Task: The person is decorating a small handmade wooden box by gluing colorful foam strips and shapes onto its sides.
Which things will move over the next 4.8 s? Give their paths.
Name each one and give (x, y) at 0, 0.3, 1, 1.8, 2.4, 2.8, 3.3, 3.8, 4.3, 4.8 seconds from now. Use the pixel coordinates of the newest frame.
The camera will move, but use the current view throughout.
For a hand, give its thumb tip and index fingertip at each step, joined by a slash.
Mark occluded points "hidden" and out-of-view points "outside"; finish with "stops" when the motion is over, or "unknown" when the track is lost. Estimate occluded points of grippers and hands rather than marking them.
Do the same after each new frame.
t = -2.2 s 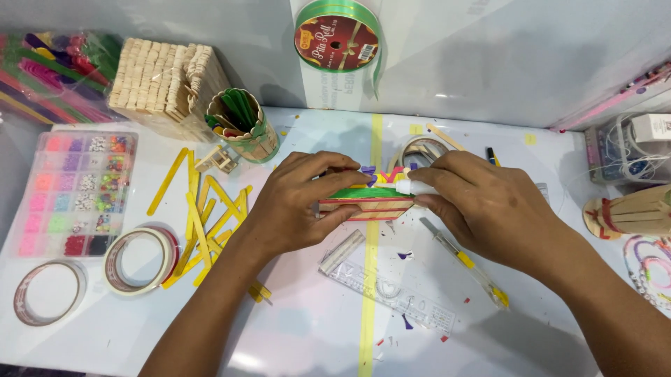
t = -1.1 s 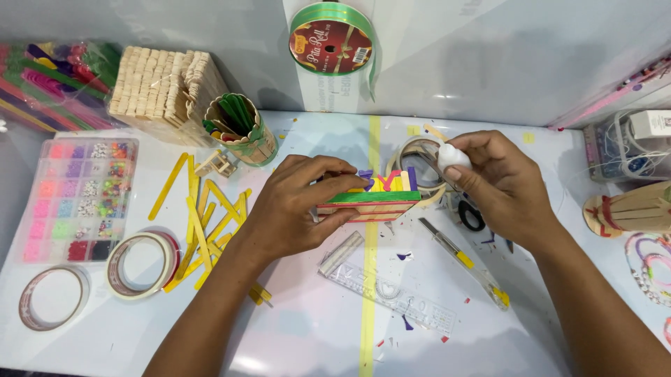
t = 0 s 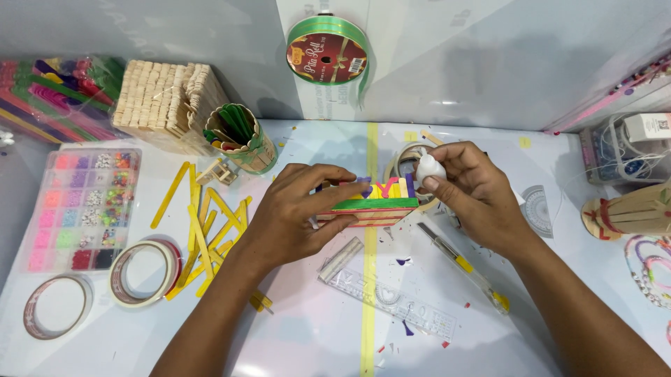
decorated wooden popsicle-stick box: (369, 203) (364, 205) (365, 203) (360, 212) (365, 216) (371, 216) (372, 215) (377, 218) (380, 208) (379, 206)
small white glue bottle: (431, 171) (433, 173) (423, 182) (411, 177) (413, 163) (426, 164) (435, 177) (437, 220) (447, 212) (444, 204)
left hand: (355, 215)/(367, 185) (338, 220)/(345, 150) (354, 225)/(357, 163) (355, 203)/(359, 187) (358, 202)/(363, 171) (365, 205)/(368, 172) (367, 202)/(371, 169) (374, 208)/(376, 171) (397, 180)/(380, 154) (387, 178)/(387, 146)
right hand: (433, 181)/(430, 160) (434, 184)/(432, 162) (421, 196)/(421, 174) (408, 189)/(410, 167) (410, 173)/(414, 152) (421, 177)/(427, 154) (432, 190)/(436, 165) (434, 231)/(427, 209) (442, 220)/(437, 198) (437, 215)/(434, 190)

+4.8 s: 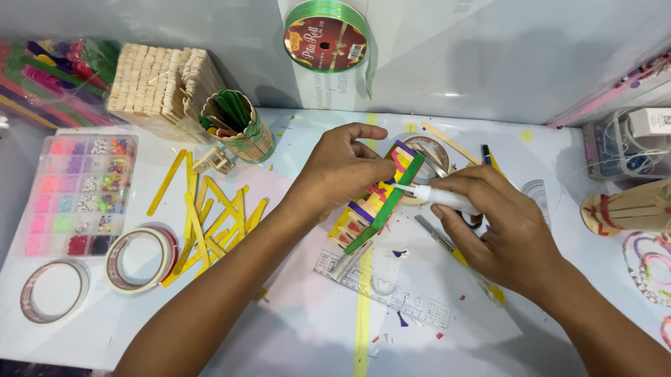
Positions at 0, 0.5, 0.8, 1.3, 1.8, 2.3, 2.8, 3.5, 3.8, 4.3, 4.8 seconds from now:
decorated wooden popsicle-stick box: (379, 199) (378, 199) (378, 199) (378, 200) (376, 201) (373, 198) (374, 198) (375, 199) (374, 199) (367, 201) (364, 201)
small white glue bottle: (445, 198) (445, 199) (445, 199) (445, 200) (470, 191) (485, 139) (463, 104) stops
left hand: (387, 170)/(387, 138) (387, 171)/(389, 138) (387, 172)/(389, 139) (386, 171)/(389, 139) (380, 178)/(382, 139) (364, 187)/(363, 134) (365, 190)/(358, 138) (371, 193)/(362, 141) (370, 187)/(367, 138) (371, 188)/(367, 139) (361, 165)/(364, 144)
right hand: (437, 208)/(434, 183) (439, 211)/(433, 186) (438, 210)/(433, 185) (438, 211)/(433, 185) (461, 197)/(464, 176) (483, 140)/(490, 112) (452, 111)/(472, 100) (467, 105)/(494, 99) (440, 169)/(464, 144) (378, 224)/(381, 204) (378, 217)/(379, 203)

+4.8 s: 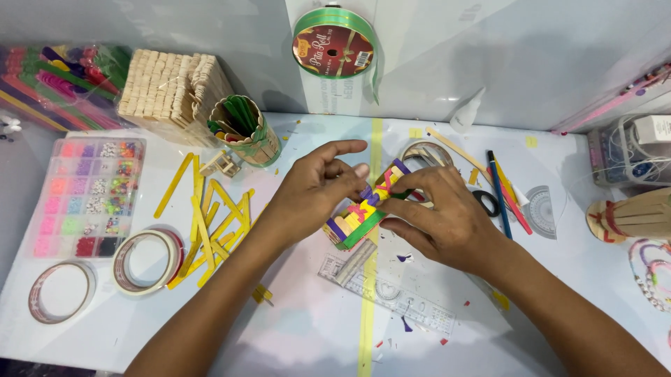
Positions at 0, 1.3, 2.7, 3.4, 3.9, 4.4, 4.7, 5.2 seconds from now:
decorated wooden popsicle-stick box: (369, 205) (370, 204) (370, 204) (378, 215) (379, 193) (385, 177) (381, 181) (386, 185)
left hand: (366, 170)/(369, 149) (367, 252)/(358, 179) (365, 252)/(354, 176) (347, 266)/(367, 190) (364, 239)/(352, 190) (359, 227)/(352, 210) (365, 237)/(359, 225) (365, 234)/(360, 239)
right hand: (383, 221)/(384, 207) (387, 219)/(380, 211) (387, 224)/(383, 204) (419, 218)/(415, 181) (433, 212)/(434, 188) (437, 213)/(442, 207) (438, 217)/(434, 217) (443, 223)/(437, 227)

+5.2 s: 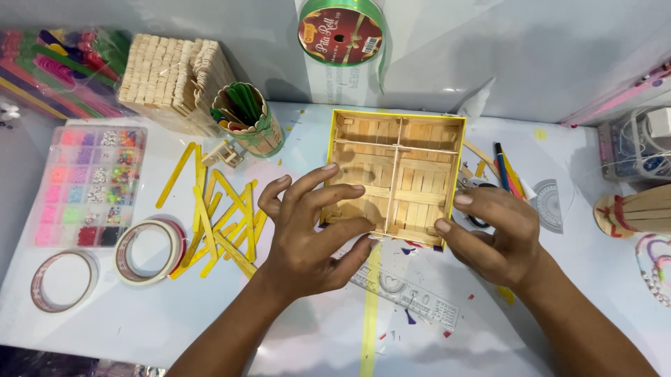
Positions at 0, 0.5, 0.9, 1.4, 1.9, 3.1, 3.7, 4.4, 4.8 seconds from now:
decorated wooden popsicle-stick box: (393, 178) (393, 181) (386, 183) (384, 185) (386, 185) (375, 184) (375, 188) (376, 189) (369, 190)
left hand: (371, 228)/(366, 233) (368, 230)/(365, 236) (373, 235)/(372, 237) (374, 240)/(373, 238) (369, 236)/(370, 237) (361, 218)/(352, 209) (370, 216)/(359, 208) (370, 216)/(357, 203) (351, 217)/(343, 182)
right hand: (450, 218)/(444, 221) (456, 217)/(445, 225) (450, 218)/(439, 224) (449, 222)/(438, 223) (447, 223)/(437, 225) (415, 211)/(434, 181) (413, 212)/(429, 182) (411, 211)/(428, 183) (413, 211)/(424, 182)

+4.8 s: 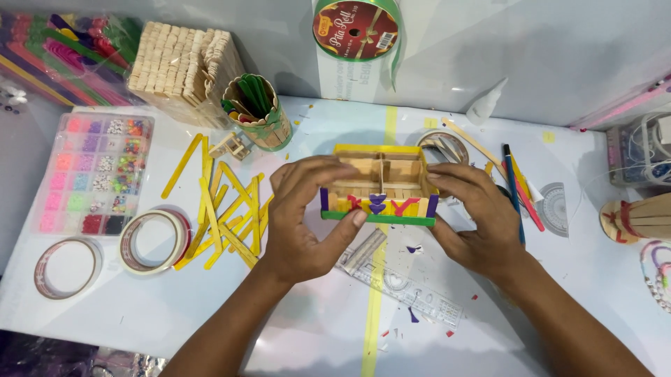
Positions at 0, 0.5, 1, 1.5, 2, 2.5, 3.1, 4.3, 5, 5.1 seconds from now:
decorated wooden popsicle-stick box: (380, 185) (377, 196) (381, 195) (379, 196) (384, 199) (381, 198) stops
small white glue bottle: (484, 104) (484, 104) (488, 102) (488, 100) (453, 193) (433, 205) (429, 203) (425, 201) stops
right hand: (421, 208)/(435, 180) (415, 206)/(415, 168) (476, 109)/(506, 99) (483, 105)/(499, 98) (449, 208)/(447, 182) (441, 207)/(431, 193) (440, 203)/(429, 192) stops

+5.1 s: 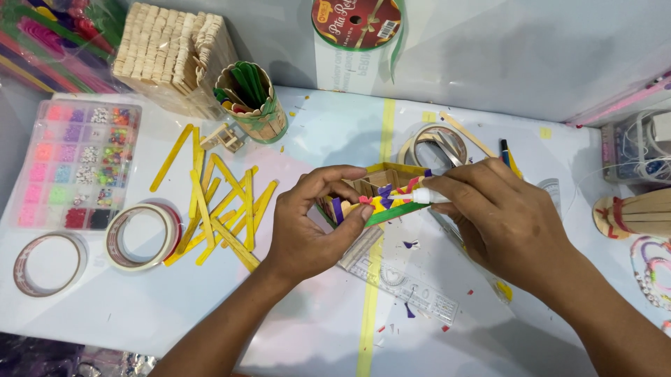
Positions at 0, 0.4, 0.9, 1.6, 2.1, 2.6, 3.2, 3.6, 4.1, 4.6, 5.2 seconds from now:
decorated wooden popsicle-stick box: (377, 195) (376, 195) (377, 196) (381, 196) (383, 197) (389, 203) (388, 202) (394, 203) (390, 186) (390, 186) (381, 180)
small white glue bottle: (430, 195) (427, 195) (426, 196) (481, 161) (491, 99) (489, 92) stops
left hand: (368, 208)/(361, 174) (368, 208)/(361, 174) (367, 208)/(360, 174) (362, 200)/(353, 167) (363, 212)/(359, 161) (367, 218)/(365, 161) (369, 218)/(366, 163) (375, 228)/(373, 174) (378, 226)/(384, 218) (381, 226)/(382, 226) (357, 219)/(370, 212)
right hand: (441, 195)/(432, 184) (439, 197)/(429, 182) (440, 196)/(427, 180) (470, 173)/(474, 148) (480, 100)/(495, 97) (476, 98)/(492, 96) (519, 101)/(561, 87) (412, 251)/(433, 182) (418, 222)/(417, 207) (417, 222)/(416, 211) (408, 212)/(408, 200)

